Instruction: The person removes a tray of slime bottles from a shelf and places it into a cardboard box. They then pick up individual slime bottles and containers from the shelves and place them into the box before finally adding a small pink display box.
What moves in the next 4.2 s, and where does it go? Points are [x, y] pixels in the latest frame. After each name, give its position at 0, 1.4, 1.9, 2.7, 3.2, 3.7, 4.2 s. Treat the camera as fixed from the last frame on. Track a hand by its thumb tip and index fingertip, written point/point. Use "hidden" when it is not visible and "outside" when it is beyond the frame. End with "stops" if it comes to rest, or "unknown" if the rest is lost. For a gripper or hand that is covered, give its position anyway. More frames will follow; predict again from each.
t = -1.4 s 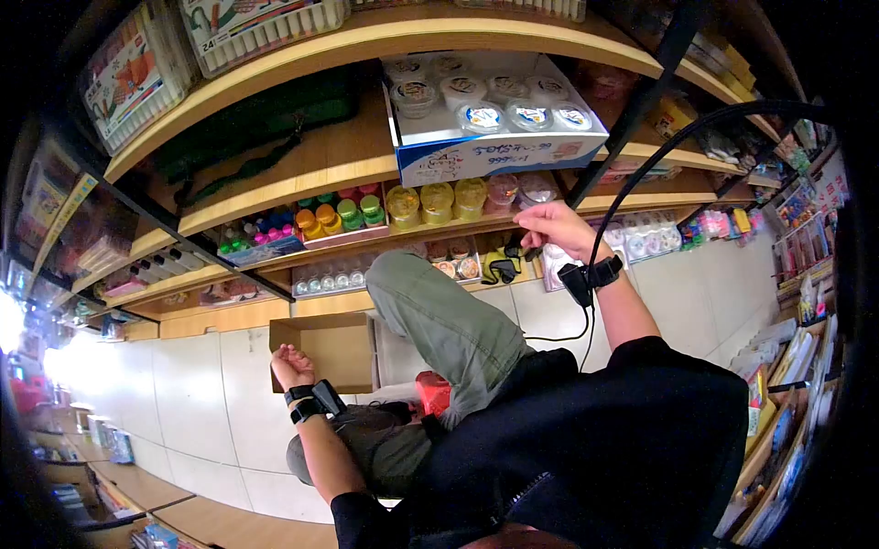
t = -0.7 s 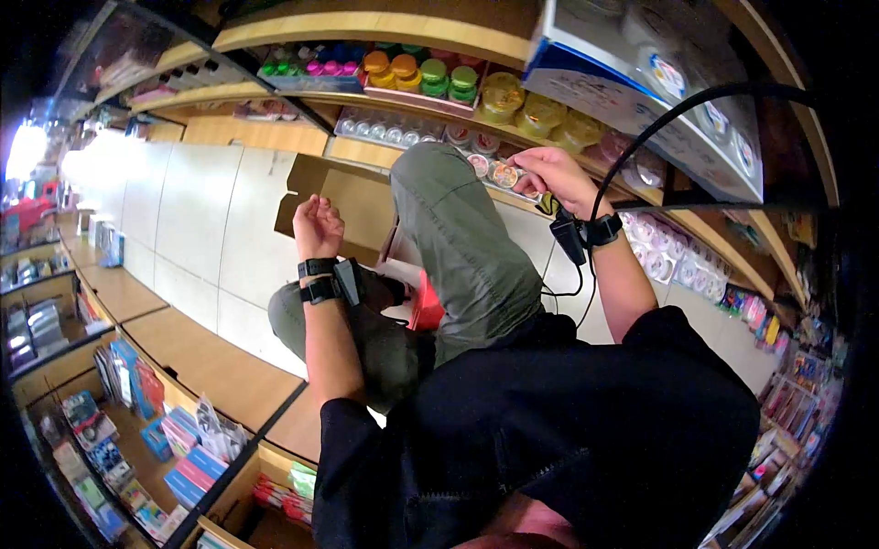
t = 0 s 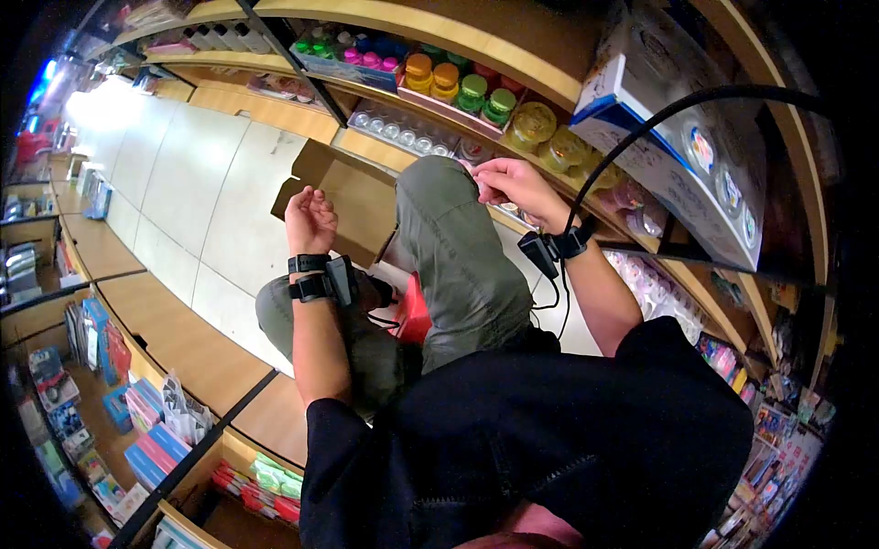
display tray of colorful slime bottles: [346, 58] [331, 64] [343, 54] [332, 54] [346, 55] [348, 62] [332, 70]
left hand: [307, 186]/[310, 183] [247, 207]/[253, 202] [256, 195]/[263, 192] [286, 179]/[293, 176] [322, 56]/[322, 67] [329, 65]/[328, 58] [310, 86]/[309, 74]
right hand: [483, 172]/[476, 175] [357, 70]/[359, 97] [369, 53]/[376, 76] [363, 60]/[349, 71] [348, 90]/[340, 98] [366, 104]/[363, 104] [377, 86]/[369, 107]

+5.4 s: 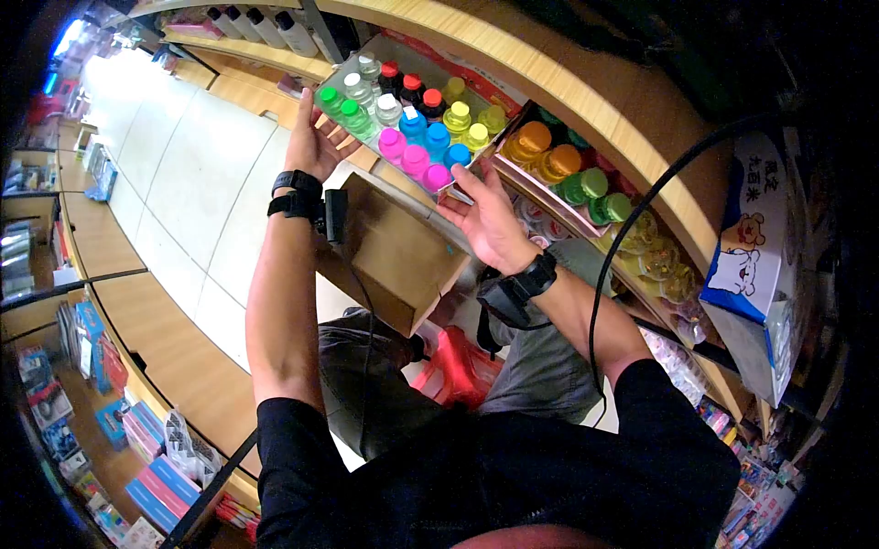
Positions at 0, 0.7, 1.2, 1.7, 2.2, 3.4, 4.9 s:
display tray of colorful slime bottles: [408, 121] [396, 143] [320, 214] [241, 311] [232, 348] [303, 318] [322, 312]
left hand: [310, 86]/[338, 95] [297, 130]/[322, 135] [214, 242]/[245, 227] [193, 356]/[210, 341] [217, 391]/[224, 377] [289, 354]/[292, 346] [249, 360]/[245, 326]
right hand: [459, 167]/[467, 150] [440, 211]/[464, 177] [404, 263]/[410, 210] [313, 326]/[315, 278] [264, 343]/[258, 305] [327, 306]/[328, 289] [401, 330]/[394, 279]

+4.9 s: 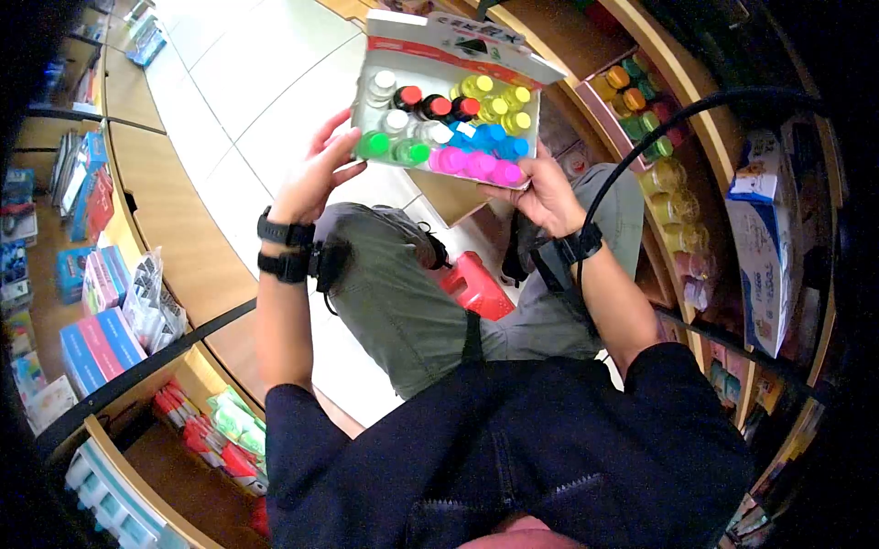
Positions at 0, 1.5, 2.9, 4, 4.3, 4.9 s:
display tray of colorful slime bottles: [446, 117] [442, 162] [431, 166] [444, 145] stops
left hand: [345, 134]/[345, 114] [417, 120]/[423, 116] [394, 142]/[361, 135] [389, 102]/[364, 112] [445, 104]/[417, 99] [288, 233]/[298, 174]
right hand: [509, 160]/[507, 125] [451, 181]/[445, 181] [458, 181]/[460, 178] [459, 142]/[454, 146] [539, 104]/[533, 97] [688, 232]/[706, 215]

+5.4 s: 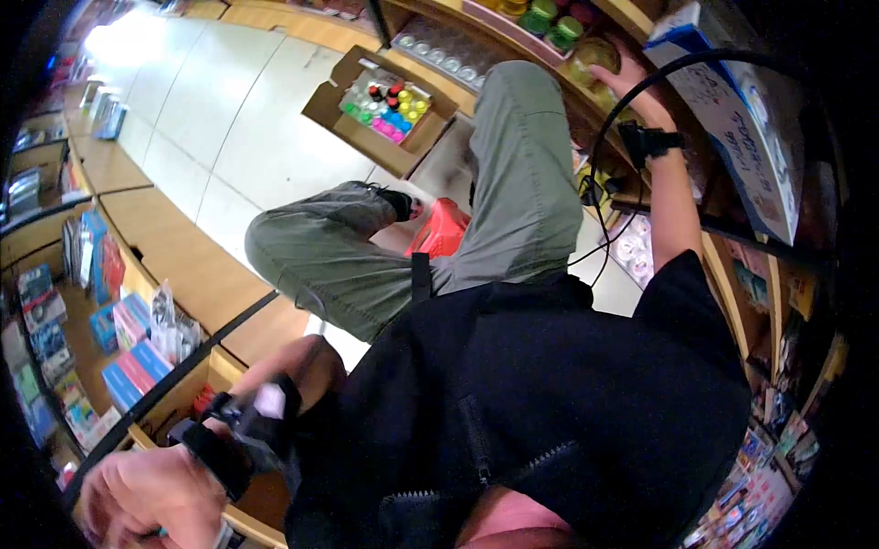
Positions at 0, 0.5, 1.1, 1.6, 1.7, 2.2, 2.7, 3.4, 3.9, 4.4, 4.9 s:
yellow slime jar: [593, 59] [592, 59] [598, 63] [597, 60] [590, 62] [351, 96] [336, 118] [362, 99] [362, 113] [395, 164] [401, 162]
left hand: outside [174, 385]/[151, 313] [270, 142]/[298, 136] [285, 91]/[289, 84] [265, 81]/[268, 73] [224, 109]/[230, 100] [216, 94]/[224, 87] [217, 91]/[225, 83] [213, 95]/[219, 87] stops
right hand: [590, 64]/[610, 37] [600, 64]/[618, 40] [582, 64]/[600, 40] [592, 72]/[612, 34] [586, 82]/[608, 37] [363, 98]/[342, 72] [344, 120]/[325, 101] [364, 105]/[355, 82] [369, 117]/[359, 94] [404, 168]/[387, 155] [411, 167]/[393, 165]

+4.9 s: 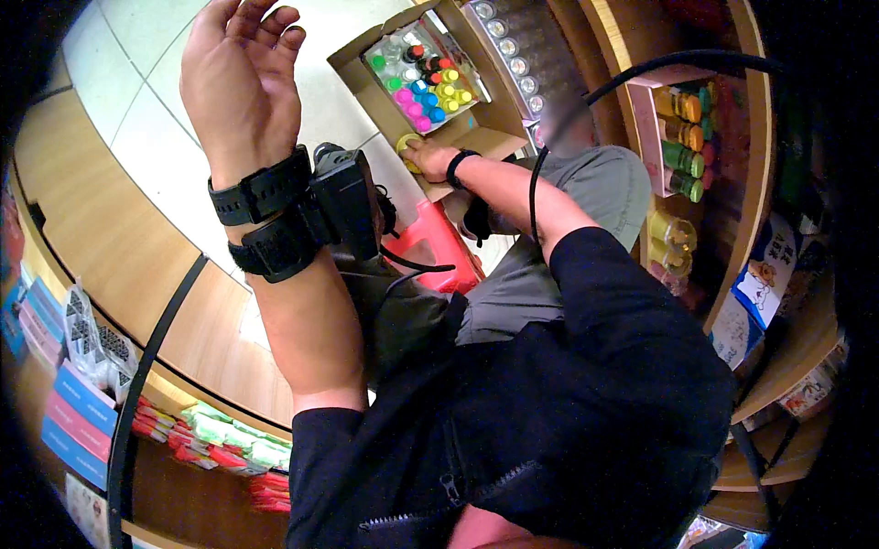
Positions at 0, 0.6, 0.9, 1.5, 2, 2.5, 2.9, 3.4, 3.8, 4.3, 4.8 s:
yellow slime jar: [673, 232] [673, 232] [673, 232] [673, 232] [675, 230] [680, 254] [511, 152] [461, 132] [447, 134] stops
left hand: [226, 5]/outside outside outside outside [358, 14]/outside [326, 36]/[335, 19] [314, 6]/outside outside outside outside outside
right hand: [424, 164]/[401, 150] [434, 127]/[434, 126] [442, 114]/[444, 109] [553, 152]/[552, 114] [675, 235]/[707, 218] [677, 266]/[707, 246] [526, 173]/[535, 125] [462, 138]/[473, 113] [442, 136]/[454, 121] [444, 139]/[449, 134] [456, 128]/[460, 130]

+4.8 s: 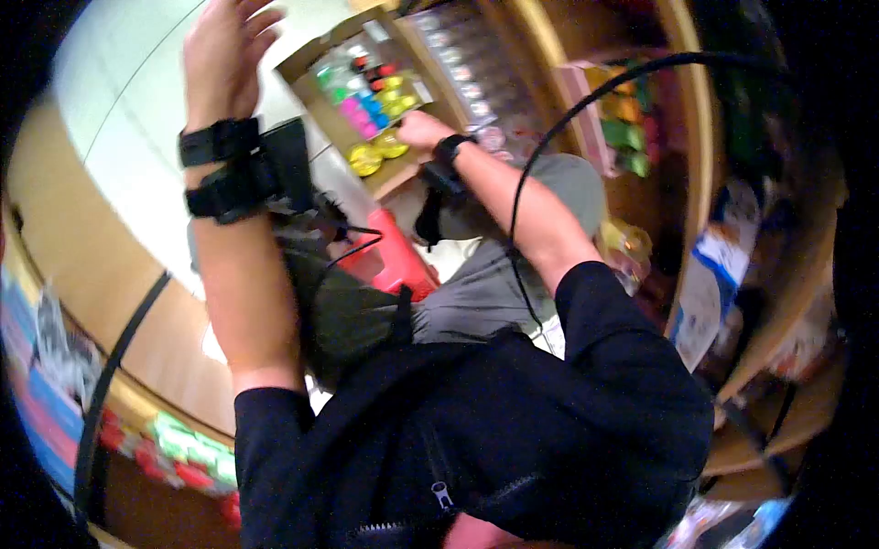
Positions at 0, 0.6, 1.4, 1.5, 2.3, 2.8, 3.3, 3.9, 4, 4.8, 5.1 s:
yellow slime jar: [625, 243] [626, 235] [620, 219] [588, 183] [411, 125] [414, 125] [416, 125] [416, 125] [416, 125] hidden hidden
pink slime jar: [626, 272] [626, 272] [626, 272] [626, 272] [626, 272] [626, 272] [626, 272] [626, 272] [626, 272] [636, 267] [656, 287]
left hand: outside [332, 7]/outside [287, 6]/outside [279, 1]/outside outside outside outside [384, 8]/[402, 2] [504, 90]/[508, 85] [599, 255]/[596, 249] [628, 288]/[653, 257]
right hand: [395, 132]/[400, 135] [629, 248]/[654, 232] [621, 257]/[655, 237] [596, 221]/[634, 192] [414, 123]/[415, 105] [407, 129]/[420, 114] [397, 141]/[403, 137] [591, 237]/[600, 210] [610, 263]/[618, 246] [626, 273]/[634, 251] [640, 288]/[672, 269]

